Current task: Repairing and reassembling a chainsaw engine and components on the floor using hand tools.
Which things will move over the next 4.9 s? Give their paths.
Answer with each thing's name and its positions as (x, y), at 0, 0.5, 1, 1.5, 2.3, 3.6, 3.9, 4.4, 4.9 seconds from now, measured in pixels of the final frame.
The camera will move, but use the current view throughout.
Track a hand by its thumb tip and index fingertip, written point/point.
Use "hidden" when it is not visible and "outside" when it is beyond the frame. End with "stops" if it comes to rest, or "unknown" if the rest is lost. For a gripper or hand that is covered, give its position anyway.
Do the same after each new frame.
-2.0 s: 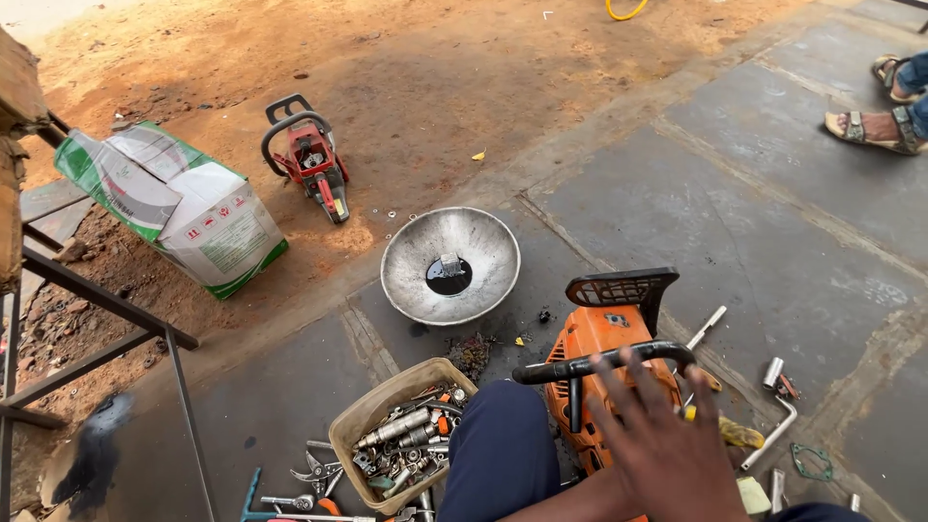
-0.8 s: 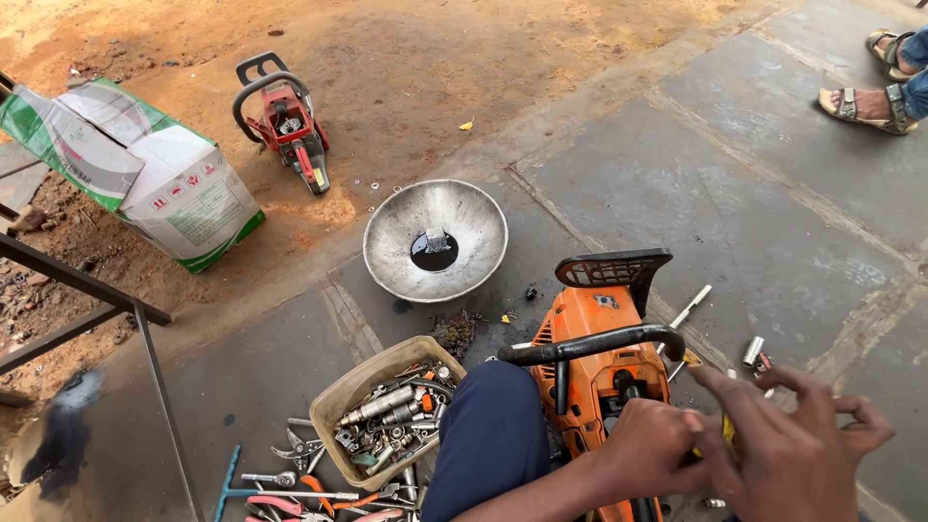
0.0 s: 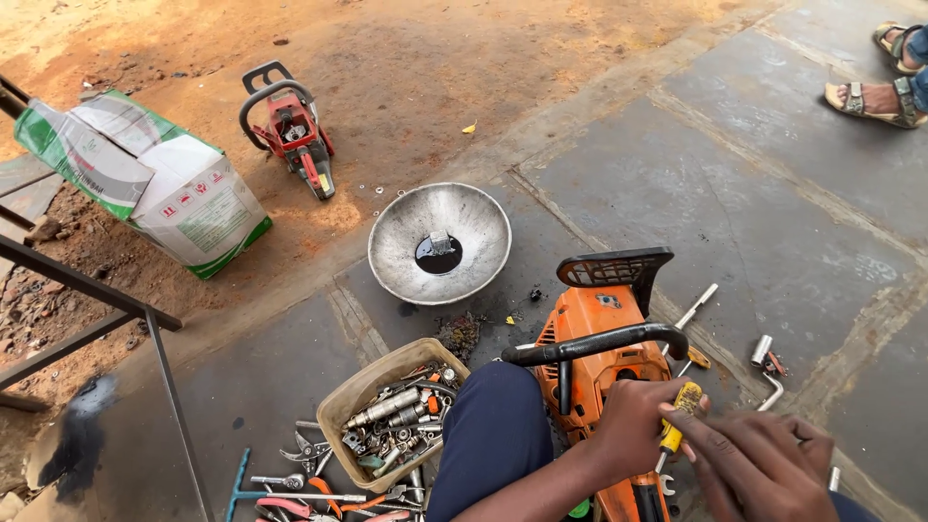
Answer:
yellow T-handle wrench: (679, 416) (691, 405) (695, 392) (671, 409) (692, 397) (653, 423) (674, 392) (651, 422) (658, 403)
left hand: (709, 436)/(690, 411) (698, 449)/(676, 436) (675, 432)/(678, 414) (649, 414)/(668, 399) (660, 429)/(664, 413) (609, 364)/(609, 335) (597, 381)/(574, 345) (667, 461)/(684, 422) (666, 416)/(662, 404)
right hand: (696, 452)/(679, 414) (690, 398)/(713, 407) (722, 375)/(698, 374) (644, 398)/(672, 379) (730, 401)/(701, 373) (614, 402)/(664, 381) (650, 381)/(659, 389) (670, 450)/(661, 395) (655, 435)/(689, 394)

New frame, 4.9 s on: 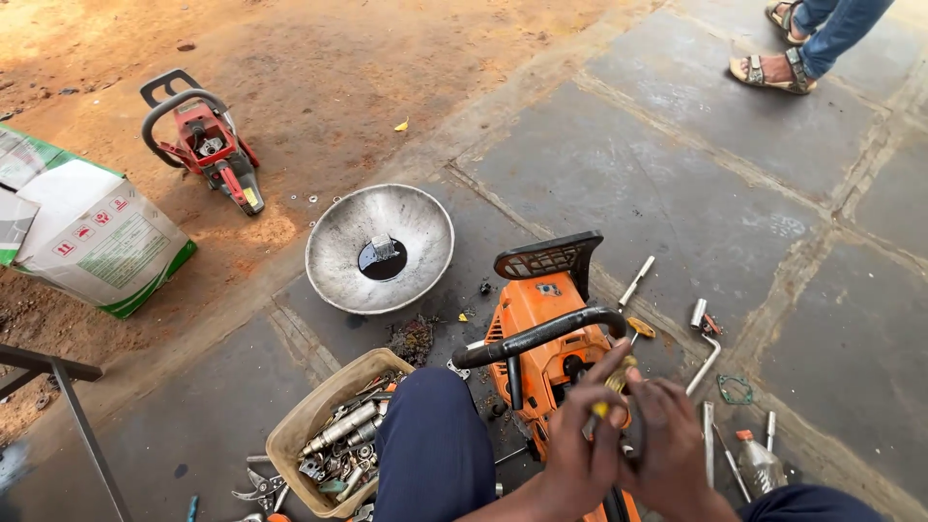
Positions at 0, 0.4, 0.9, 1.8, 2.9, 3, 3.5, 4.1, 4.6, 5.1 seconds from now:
yellow T-handle wrench: (612, 389) (647, 385) (613, 378) hidden (629, 427) (592, 408) (597, 402) (603, 377) (632, 407) (595, 380)
left hand: (618, 402)/(614, 390) (670, 388)/(647, 386) (627, 406)/(604, 398) (658, 404)/(647, 393) (641, 421)/(615, 396) (624, 417)/(597, 383) (622, 394)/(612, 409) (588, 398)/(600, 386) (640, 404)/(630, 392) (596, 341)/(610, 382)
right hand: (615, 418)/(640, 375) (694, 388)/(703, 350) (636, 400)/(644, 355) (602, 440)/(601, 427) (590, 446)/(575, 426) (586, 430)/(579, 407) (647, 387)/(643, 365) (660, 377)/(656, 359) (685, 383)/(668, 362) (654, 401)/(641, 352)

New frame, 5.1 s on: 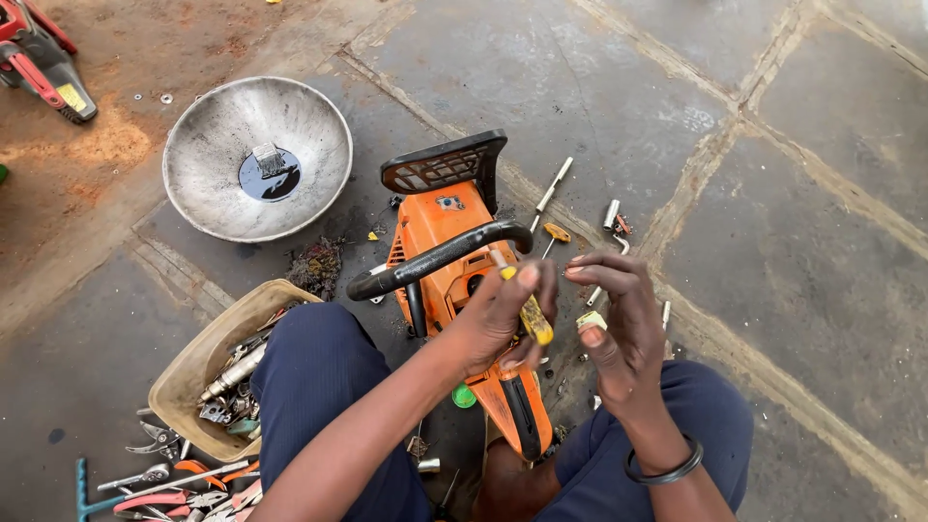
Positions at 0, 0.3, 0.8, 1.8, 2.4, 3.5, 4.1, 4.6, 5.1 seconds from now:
yellow T-handle wrench: (528, 307) (534, 336) (529, 332) (513, 321) (523, 385) hidden (509, 325) (744, 326) (633, 452)
orange chainsaw: (457, 261) (457, 261) (457, 261) (473, 272) (478, 272) (468, 276) (465, 269) (462, 265) (462, 262)
left hand: (530, 266)/(543, 307) (564, 274)/(548, 344) (510, 252)/(523, 311) (502, 263)/(468, 250) (505, 257)/(467, 251) (503, 260)/(469, 252) (491, 255)/(456, 245) (483, 255)/(448, 252) (481, 251)/(442, 255)
right hand: (588, 329)/(577, 276) (563, 324)/(563, 256) (518, 348)/(565, 343) (465, 317)/(518, 303) (482, 404)/(524, 407) (617, 336)/(612, 327) (541, 325)/(542, 289) (727, 298)/(710, 310) (602, 399)/(625, 405)

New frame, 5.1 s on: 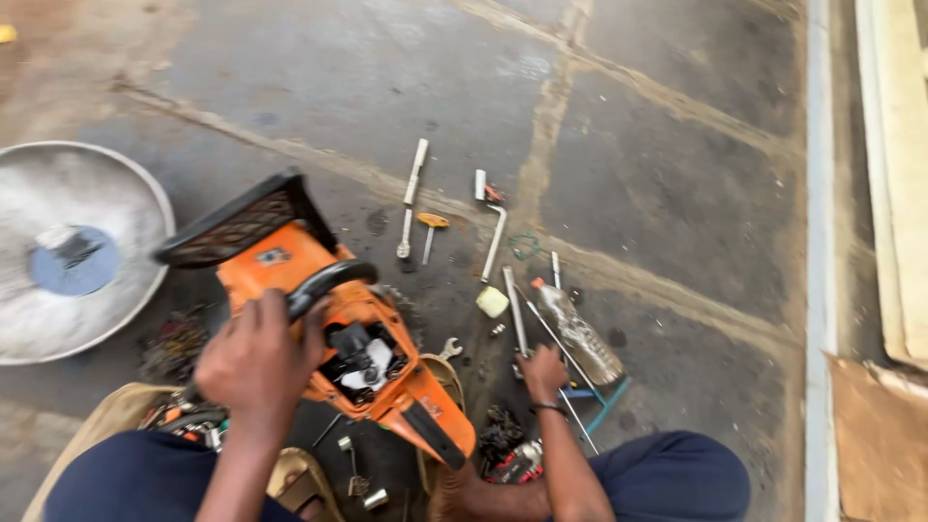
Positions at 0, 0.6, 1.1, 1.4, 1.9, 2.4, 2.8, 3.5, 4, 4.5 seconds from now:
yellow T-handle wrench: (558, 391) (575, 415) (560, 400) (548, 387) (515, 354) (522, 326) (500, 285) (478, 404) (431, 351) (370, 372)
orange chainsaw: (307, 312) (314, 294) (317, 304) (290, 332) (270, 347) stops
left hand: (322, 296)/(276, 319) (314, 289)/(268, 312) (327, 293)/(272, 309) (328, 301)/(280, 310) (455, 420)/(442, 364) (353, 378)/(353, 363) (360, 391)/(351, 377) (356, 383)/(348, 370) (348, 384)/(345, 372) (341, 385)/(344, 370)
right hand: (518, 356)/(540, 351) (519, 404)/(537, 392) (556, 363)/(556, 371) (543, 340)/(556, 337) (480, 376)/(476, 361) (510, 307)/(493, 294) (533, 270)/(499, 279) (510, 374)/(448, 427) (460, 317)/(405, 368) (386, 346)/(341, 375)

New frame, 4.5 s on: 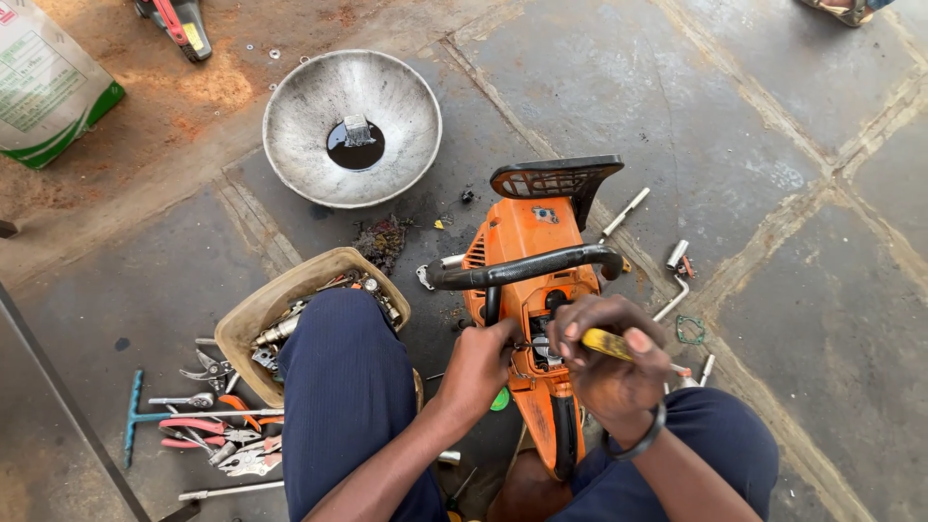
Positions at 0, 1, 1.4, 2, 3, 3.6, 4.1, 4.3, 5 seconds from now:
yellow T-handle wrench: (608, 345) (610, 379) (604, 356) (588, 358) hidden (564, 320) (550, 349) (555, 338) (567, 353)
left hand: (507, 349)/(517, 338) (551, 367)/(565, 338) (543, 366)/(563, 354) (546, 349)/(559, 339) (537, 397)/(510, 355) (531, 341)/(554, 312) (536, 338)/(545, 312) (570, 345)/(570, 318) (589, 312)/(592, 330)
right hand: (638, 332)/(578, 334) (606, 340)/(601, 322) (691, 402)/(666, 354) (554, 354)/(528, 317) (525, 282)/(534, 279) (584, 303)/(559, 297) (560, 368)/(579, 353) (536, 398)/(544, 384) (593, 299)/(614, 244)

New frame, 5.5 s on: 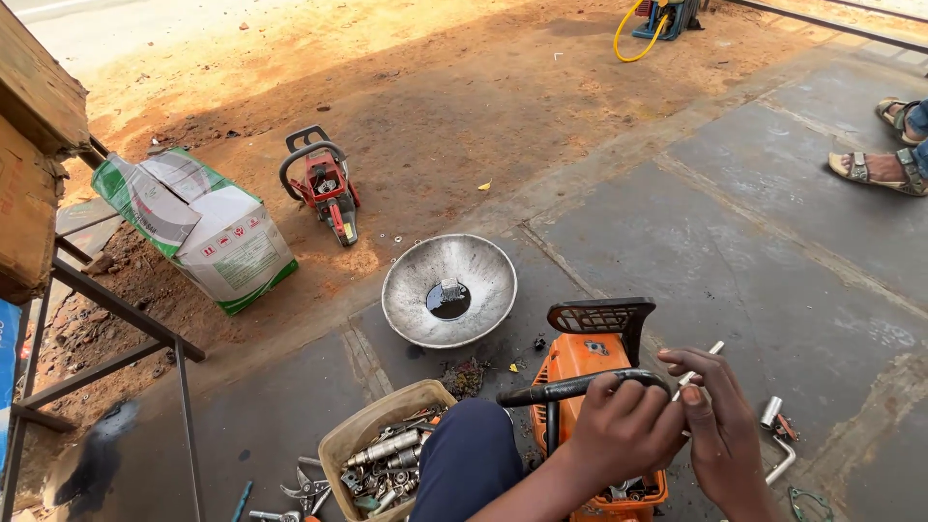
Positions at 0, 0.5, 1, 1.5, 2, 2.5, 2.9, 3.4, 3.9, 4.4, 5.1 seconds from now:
yellow T-handle wrench: (660, 410) (612, 395) (622, 408) (633, 434) (613, 425) (604, 414) (613, 416) (626, 418) (594, 408) (646, 452) (594, 408)
left hand: (682, 417)/(661, 416) (604, 400)/(621, 406) (627, 357)/(651, 393) (609, 391)/(644, 438) (586, 383)/(613, 405) (635, 420)/(645, 431) (639, 427)/(644, 459) (608, 403)/(626, 423) (629, 446)/(629, 426) (599, 415)/(620, 427) (610, 508)/(606, 433)
right hand: (688, 384)/(669, 358) (673, 380)/(659, 358) (655, 398)/(664, 356) (634, 442)/(640, 393) (614, 443)/(643, 447) (578, 451)/(589, 426) (627, 409)/(637, 401) (638, 401)/(620, 415) (546, 431)/(558, 403) (622, 413)/(588, 433) (579, 434)/(587, 421)

